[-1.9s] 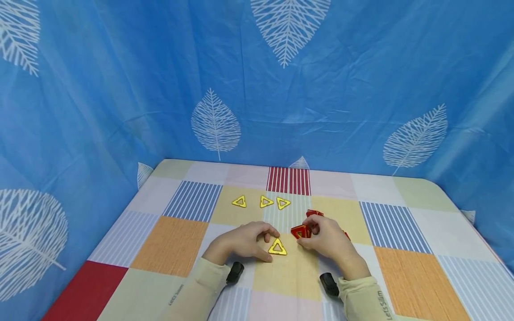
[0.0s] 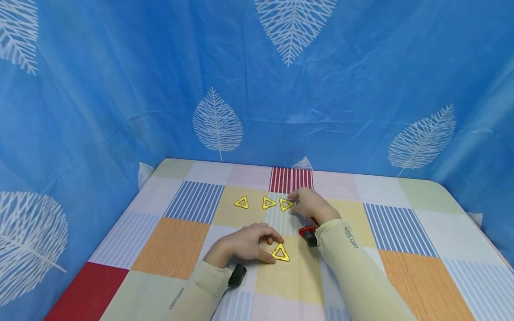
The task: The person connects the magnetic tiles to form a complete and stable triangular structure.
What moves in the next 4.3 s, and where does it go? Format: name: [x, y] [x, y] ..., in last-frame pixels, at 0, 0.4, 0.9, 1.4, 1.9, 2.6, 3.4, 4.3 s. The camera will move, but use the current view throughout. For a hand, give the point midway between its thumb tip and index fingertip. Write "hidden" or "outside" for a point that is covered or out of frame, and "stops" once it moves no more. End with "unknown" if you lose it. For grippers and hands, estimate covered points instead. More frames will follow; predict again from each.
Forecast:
yellow and red triangular magnetic tile: [285, 205] [285, 205] [286, 205] [292, 219] [291, 248] [284, 244] stops
left hand: [281, 255] [282, 255] [282, 255] [282, 253] [281, 250] [279, 248] [277, 242] [238, 205]
right hand: [290, 206] [290, 206] [291, 206] [294, 219] [295, 248] [285, 250] stops

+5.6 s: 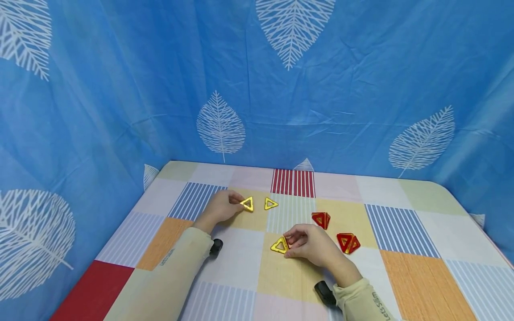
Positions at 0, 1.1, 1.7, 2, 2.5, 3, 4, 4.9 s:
yellow and red triangular magnetic tile: [247, 204] [278, 238] [277, 238] [274, 241] stops
yellow and red triangular magnetic tile: [270, 204] [270, 204] [270, 204] [270, 204] [270, 204] [270, 204] [269, 204] [296, 233]
left hand: [246, 205] [279, 237] [283, 240] [283, 242] stops
right hand: [286, 248] [286, 249] [285, 246] [288, 240] [289, 229] [277, 203] [273, 205] [298, 234]

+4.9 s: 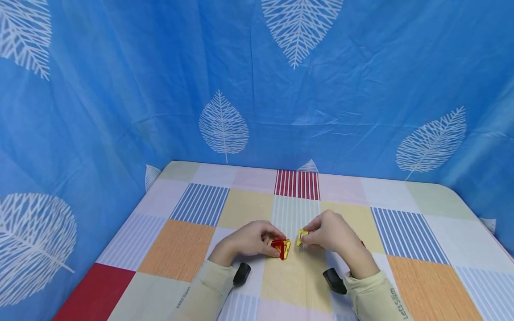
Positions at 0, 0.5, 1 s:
yellow and red triangular magnetic tile: [301, 237] [289, 247] hidden
right hand: [303, 238] [292, 251] unknown

